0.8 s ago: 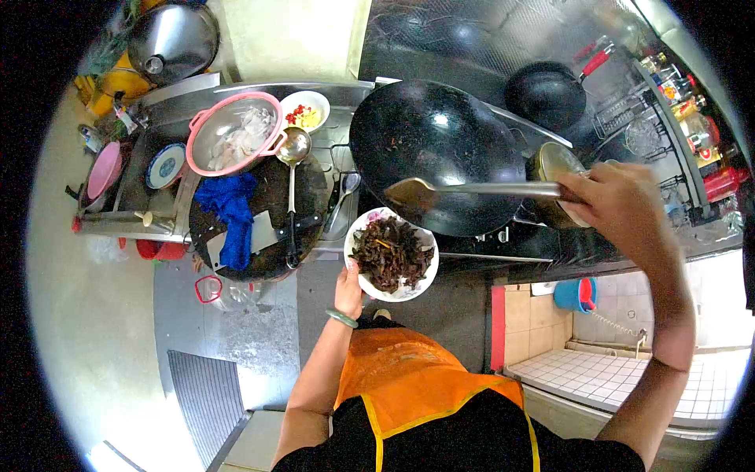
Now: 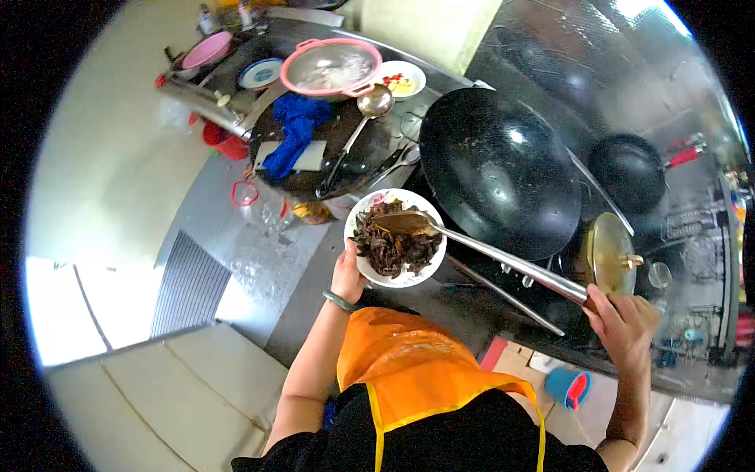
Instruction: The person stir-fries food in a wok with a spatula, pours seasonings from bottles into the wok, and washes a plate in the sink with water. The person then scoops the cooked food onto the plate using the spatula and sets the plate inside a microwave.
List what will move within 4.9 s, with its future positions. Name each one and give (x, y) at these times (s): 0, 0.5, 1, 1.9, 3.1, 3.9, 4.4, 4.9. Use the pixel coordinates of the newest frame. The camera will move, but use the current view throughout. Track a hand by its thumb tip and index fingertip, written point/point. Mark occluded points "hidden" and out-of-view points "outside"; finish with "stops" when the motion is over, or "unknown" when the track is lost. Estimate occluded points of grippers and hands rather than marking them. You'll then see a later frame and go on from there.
white plate of dark stir-fried food: (395, 237) (383, 272) (330, 343) (347, 469) outside hidden hidden hidden
long metal spatula: (490, 251) (511, 259) (532, 220) hidden hidden hidden hidden hidden
left hand: (348, 237)/(368, 241) (343, 301)/(360, 286) (309, 374)/(325, 363) outside outside outside outside (404, 457)/(402, 454)
right hand: (592, 311)/(596, 290) (607, 302)/(613, 282) (576, 247)/(576, 258) (344, 416)/(348, 410) outside outside outside (361, 394)/(360, 382)

